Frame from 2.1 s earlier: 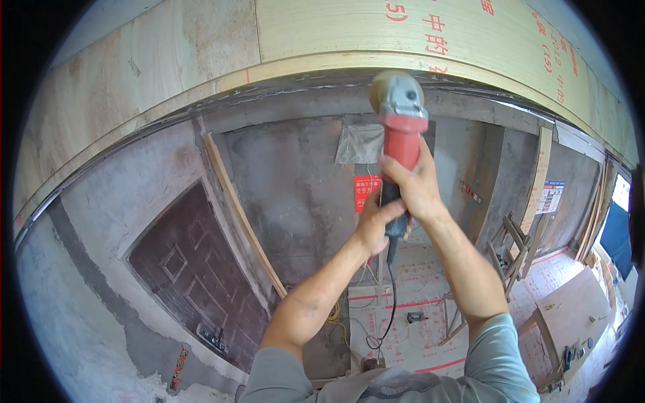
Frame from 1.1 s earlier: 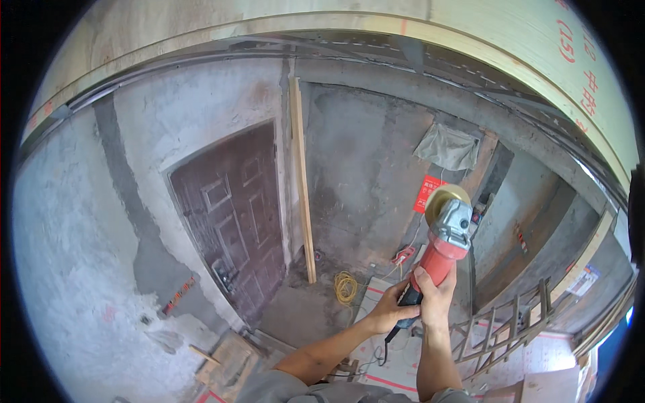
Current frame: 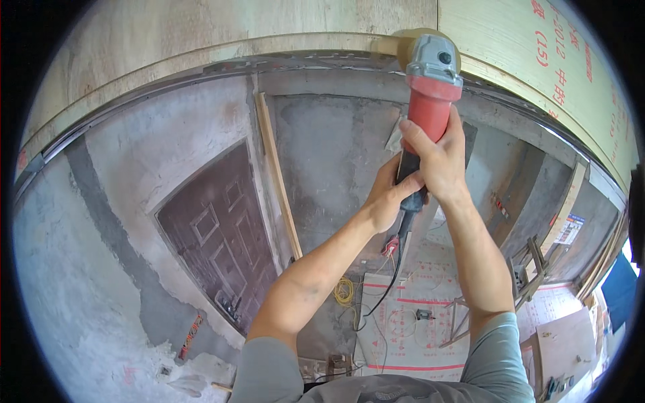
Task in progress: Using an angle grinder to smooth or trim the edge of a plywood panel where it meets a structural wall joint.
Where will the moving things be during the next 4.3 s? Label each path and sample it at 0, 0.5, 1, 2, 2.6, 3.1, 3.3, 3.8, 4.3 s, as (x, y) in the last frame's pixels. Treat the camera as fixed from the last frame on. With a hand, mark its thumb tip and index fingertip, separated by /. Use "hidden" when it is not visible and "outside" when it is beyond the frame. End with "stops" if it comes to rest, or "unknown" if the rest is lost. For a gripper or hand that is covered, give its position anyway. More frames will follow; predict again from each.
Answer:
red and black angle grinder: (428, 115) (423, 97) (394, 90) (312, 85) (270, 84) (245, 93) (253, 89) (195, 100) (191, 103)
left hand: (425, 173)/(427, 167) (415, 146)/(419, 155) (389, 136)/(396, 150) (312, 129)/(326, 140) (276, 132)/(291, 139) (253, 139)/(268, 147) (257, 134)/(270, 145) (207, 147)/(223, 153) (204, 154)/(218, 160)
right hand: (405, 123)/(422, 114) (399, 101)/(418, 97) (372, 96)/(394, 86) (286, 95)/(313, 81) (249, 99)/(272, 83) (227, 108)/(250, 90) (231, 101)/(253, 85) (179, 119)/(197, 96) (171, 124)/(192, 100)

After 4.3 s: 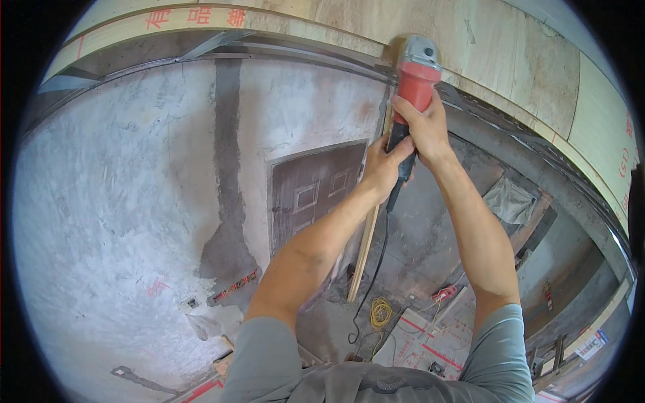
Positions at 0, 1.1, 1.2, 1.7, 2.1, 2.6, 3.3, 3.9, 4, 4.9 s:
red and black angle grinder: (413, 95) (379, 87) (380, 87) (361, 78) (352, 78) (332, 77) (314, 76) (304, 79) (296, 76) (278, 107)
left hand: (411, 137)/(409, 148) (383, 127)/(379, 138) (383, 127)/(379, 138) (369, 122)/(365, 134) (362, 123)/(356, 137) (343, 126)/(335, 138) (326, 125)/(315, 143) (316, 131)/(306, 146) (309, 130)/(300, 145) (293, 167)/(283, 175)
right hand: (394, 100)/(406, 92) (361, 88)/(370, 81) (361, 88)/(370, 81) (341, 82)/(350, 75) (332, 84)/(341, 76) (311, 81)/(318, 74) (295, 78)/(298, 73) (284, 84)/(291, 77) (275, 83)/(283, 72) (256, 120)/(261, 104)

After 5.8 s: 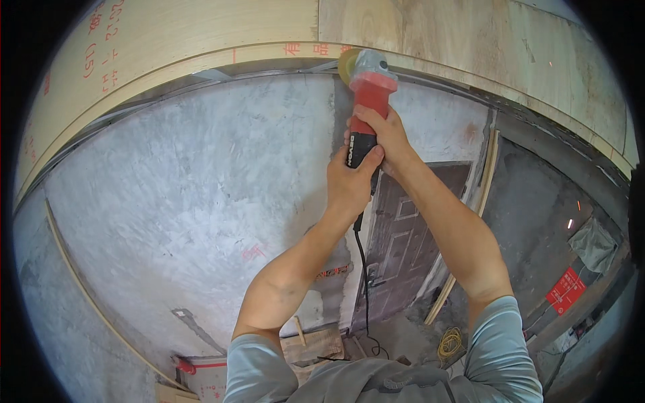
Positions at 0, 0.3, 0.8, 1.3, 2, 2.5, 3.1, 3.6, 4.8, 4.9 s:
red and black angle grinder: (370, 106) (368, 108) (370, 117) (364, 121) (343, 111) (438, 134) (510, 167) (502, 147) (570, 185) (571, 185)
left hand: (379, 146)/(372, 154) (378, 147)/(370, 156) (373, 161)/(363, 166) (362, 162)/(355, 170) (350, 155)/(346, 165) (429, 169)/(423, 178) (500, 201)/(501, 203) (497, 178)/(498, 181) (555, 215)/(552, 221) (556, 214)/(554, 223)
right hand: (358, 106)/(358, 107) (357, 108)/(357, 108) (356, 119)/(360, 117) (347, 123)/(354, 118) (326, 115)/(334, 108) (423, 131)/(430, 130) (497, 165)/(507, 162) (489, 144)/(500, 141) (558, 178)/(568, 180) (560, 178)/(569, 180)

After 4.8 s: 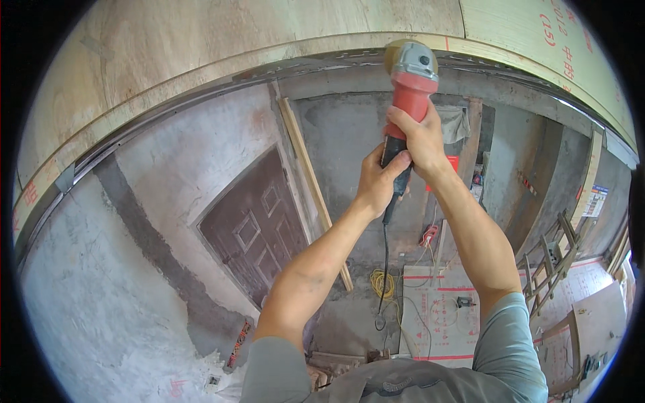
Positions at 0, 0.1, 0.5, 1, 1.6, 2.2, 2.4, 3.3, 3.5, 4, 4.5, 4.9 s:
red and black angle grinder: (408, 107) (409, 106) (409, 107) (348, 105) (325, 108) (319, 108) (322, 109) (328, 111) (310, 118) (350, 125) (465, 245) (459, 247)
left hand: (407, 152)/(405, 157) (409, 150)/(408, 157) (406, 147)/(408, 155) (356, 148)/(356, 153) (334, 150)/(334, 153) (328, 152)/(329, 155) (328, 152)/(329, 155) (333, 153)/(334, 154) (320, 160)/(321, 158) (355, 171)/(353, 168) (213, 122)/(199, 77) (157, 157)/(151, 106)
right hand: (388, 109)/(400, 102) (390, 108)/(401, 101) (389, 108)/(401, 101) (328, 112)/(339, 100) (306, 115)/(317, 103) (301, 117)/(314, 103) (302, 118)/(315, 104) (308, 119)/(319, 105) (291, 128)/(303, 110) (333, 131)/(342, 120) (467, 239)/(462, 236) (460, 241)/(454, 234)

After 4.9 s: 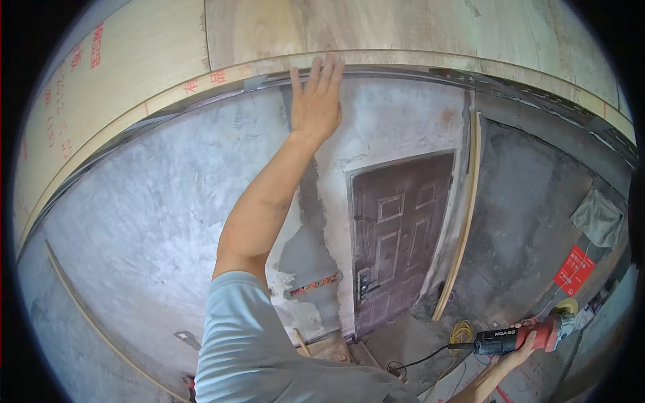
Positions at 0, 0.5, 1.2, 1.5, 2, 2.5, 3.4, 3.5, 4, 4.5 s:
red and black angle grinder: (530, 337) (512, 328) (504, 322) (500, 312) (478, 302) (467, 311) (498, 364) (499, 363) (533, 340) (517, 379)
left hand: (336, 102)/(341, 63) (310, 113)/(306, 77) (247, 116)/(244, 74) (209, 125)/(189, 90) (217, 105)/(187, 71) (325, 82)/(317, 43) (532, 117)/(525, 69) (532, 119)/(525, 71) (494, 95)/(487, 61) (456, 371)/(492, 358)
right hand: (535, 331)/(536, 322) (516, 324)/(518, 315) (510, 313)/(504, 311) (503, 305)/(496, 301) (486, 296)/(477, 290) (470, 307)/(467, 304) (501, 361)/(501, 361) (504, 358)/(505, 359) (532, 330)/(540, 325) (522, 376)/(520, 370)

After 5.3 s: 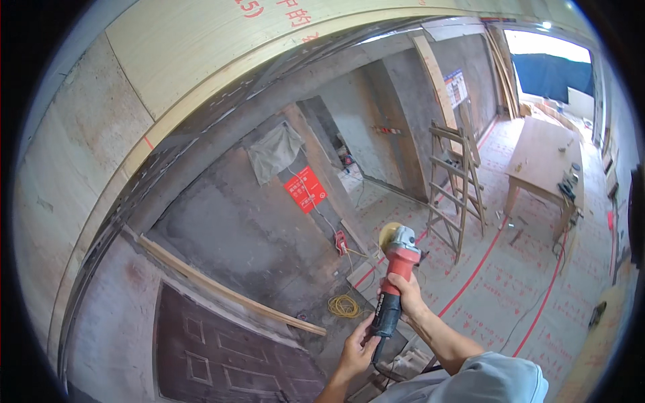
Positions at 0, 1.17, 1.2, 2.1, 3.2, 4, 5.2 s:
red and black angle grinder: (396, 274) (441, 219) (440, 217) (407, 185) (233, 177) (221, 169) (205, 186)
left hand: (379, 336)/(372, 313) (185, 167)/(149, 142) (187, 166)/(150, 139) (431, 266)/(408, 220) (267, 228)/(278, 227) (250, 215)/(265, 219) (235, 230)/(251, 230)
right hand: (391, 274)/(392, 269) (439, 211)/(434, 217) (439, 210)/(434, 216) (411, 174)/(390, 179) (216, 195)/(223, 175) (206, 187)/(214, 168) (191, 205)/(200, 182)

